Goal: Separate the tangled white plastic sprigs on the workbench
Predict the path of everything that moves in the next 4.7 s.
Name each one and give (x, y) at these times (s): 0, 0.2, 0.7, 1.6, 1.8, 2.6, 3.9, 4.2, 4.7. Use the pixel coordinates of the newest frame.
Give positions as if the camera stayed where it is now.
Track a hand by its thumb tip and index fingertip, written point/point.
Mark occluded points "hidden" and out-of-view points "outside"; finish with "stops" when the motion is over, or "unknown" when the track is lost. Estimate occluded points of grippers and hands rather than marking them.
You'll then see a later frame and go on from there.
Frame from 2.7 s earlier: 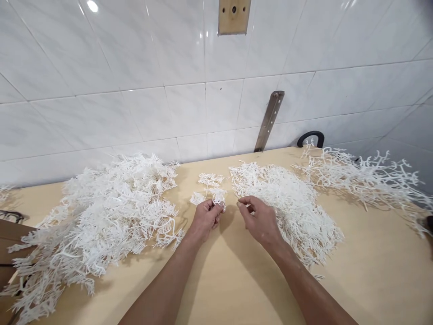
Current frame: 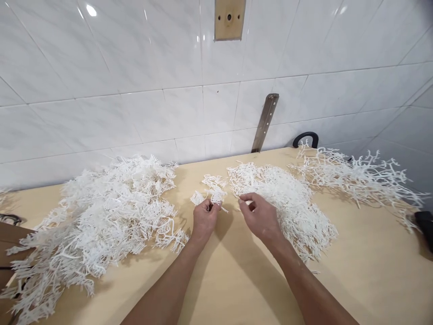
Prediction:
small white plastic sprig: (217, 198) (219, 199) (219, 199) (231, 202) (231, 204) (229, 204) (228, 205) (224, 203) (229, 205)
left hand: (220, 202)/(219, 211) (223, 203)/(220, 213) (224, 204)/(218, 215) (225, 210)/(231, 208) (228, 212)/(234, 208) (225, 214)/(228, 219) (228, 203)/(229, 213) (220, 200)/(222, 204) (228, 207)/(225, 210)
right hand: (241, 202)/(239, 202) (227, 208)/(225, 213) (226, 211)/(228, 219) (246, 196)/(244, 196) (236, 201)/(232, 203) (233, 203)/(233, 210) (234, 204)/(237, 215) (235, 203)/(236, 210) (236, 202)/(234, 208)

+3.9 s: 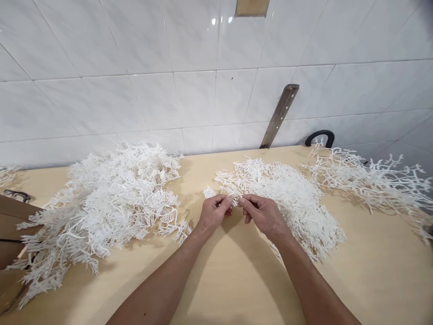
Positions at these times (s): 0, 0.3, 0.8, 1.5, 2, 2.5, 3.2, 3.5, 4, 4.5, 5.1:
small white plastic sprig: (234, 200) (230, 197) (235, 199) (235, 203) (236, 204) (233, 204) (232, 203) (235, 207) (237, 210) stops
left hand: (235, 197)/(235, 207) (227, 193)/(227, 198) (235, 201)/(231, 204) (239, 204)/(233, 213) (237, 205)/(233, 211) (233, 204)/(232, 211) (234, 202)/(233, 212) (237, 206)/(232, 213) (240, 205)/(233, 216) (243, 211)/(232, 217) (244, 209)/(234, 214)
right hand: (240, 199)/(242, 210) (242, 198)/(241, 205) (243, 197)/(240, 202) (240, 201)/(237, 203) (239, 200)/(235, 202) (243, 201)/(240, 208) (243, 202)/(241, 206) (244, 203)/(241, 205) (243, 205)/(243, 211) (243, 208)/(240, 211) (268, 192)/(265, 193)

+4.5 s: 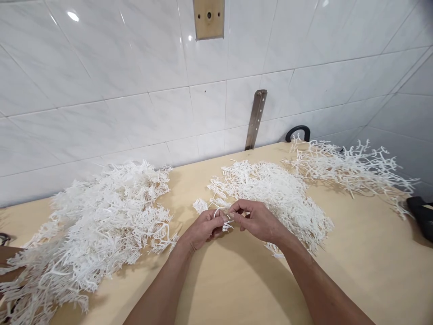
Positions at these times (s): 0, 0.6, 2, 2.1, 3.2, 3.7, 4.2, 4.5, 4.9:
left hand: (231, 218)/(222, 225) (231, 216)/(223, 222) (230, 209)/(222, 218) (231, 210)/(223, 219) (228, 211)/(222, 221) (226, 211)/(220, 220) (228, 211)/(221, 221) (229, 214)/(221, 222) (226, 209)/(218, 219)
right hand: (231, 214)/(229, 218) (253, 194)/(251, 196) (231, 208)/(228, 211) (233, 209)/(230, 212) (230, 209)/(232, 216) (228, 210)/(231, 217) (231, 211)/(230, 216) (243, 202)/(242, 206) (238, 201)/(236, 201)

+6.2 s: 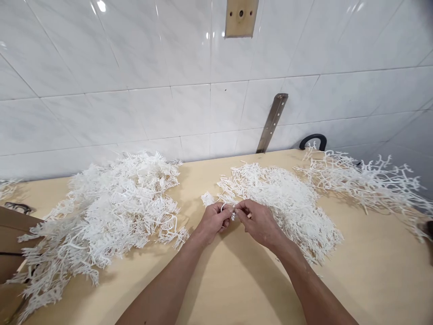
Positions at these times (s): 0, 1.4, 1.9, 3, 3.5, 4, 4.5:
small white plastic sprig: (231, 212) (228, 208) stops
left hand: (237, 209)/(230, 217) (233, 203)/(227, 213) (231, 205)/(226, 214) (228, 207)/(226, 216) (227, 202)/(225, 213) stops
right hand: (239, 210)/(237, 214) (235, 208)/(232, 212) (236, 209)/(231, 214) (238, 215)/(236, 221) (268, 195)/(268, 197) (233, 209)/(230, 208) (232, 213)/(231, 218)

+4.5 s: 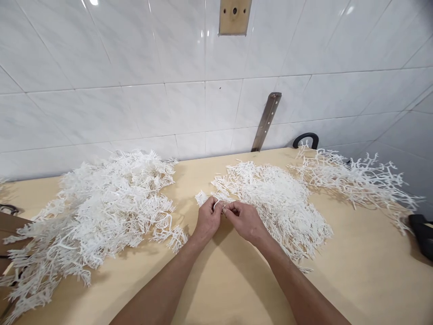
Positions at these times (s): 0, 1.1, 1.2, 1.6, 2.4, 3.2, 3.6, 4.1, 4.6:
left hand: (222, 201)/(218, 211) (216, 199)/(212, 206) (216, 198)/(214, 206) (217, 199)/(215, 208) (219, 201)/(215, 210) (220, 200)/(219, 208) (226, 204)/(220, 205) (230, 207)/(225, 194) (230, 203)/(232, 208)
right hand: (226, 210)/(226, 216) (236, 207)/(235, 210) (236, 207)/(235, 208) (222, 210)/(221, 205) (225, 212)/(227, 218) (263, 189)/(262, 192) (270, 188)/(270, 185) (238, 206)/(233, 207) (238, 204)/(232, 204)

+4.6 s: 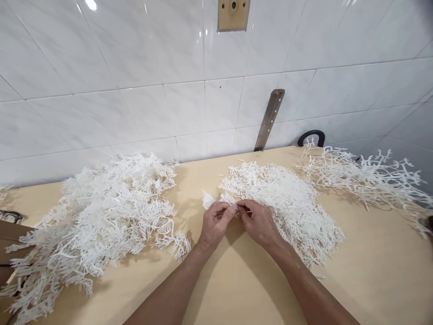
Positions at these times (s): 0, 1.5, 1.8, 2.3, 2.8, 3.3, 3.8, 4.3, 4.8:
small white plastic sprig: (231, 205) (224, 204) (225, 206) (228, 208) (225, 209) stops
left hand: (234, 208)/(236, 213) (213, 196)/(212, 200) (213, 198)/(214, 203) (225, 202)/(222, 213) (218, 198)/(219, 206) (215, 197)/(218, 205) (221, 199)/(219, 206) (221, 200)/(215, 203) (217, 198)/(214, 199)
right hand: (242, 208)/(235, 208) (240, 200)/(234, 207) (231, 211)/(233, 214) (233, 210)/(236, 214) (234, 205)/(236, 214) (230, 215)/(233, 211) (232, 215)/(232, 207) (229, 217)/(227, 211) (227, 218)/(224, 215)

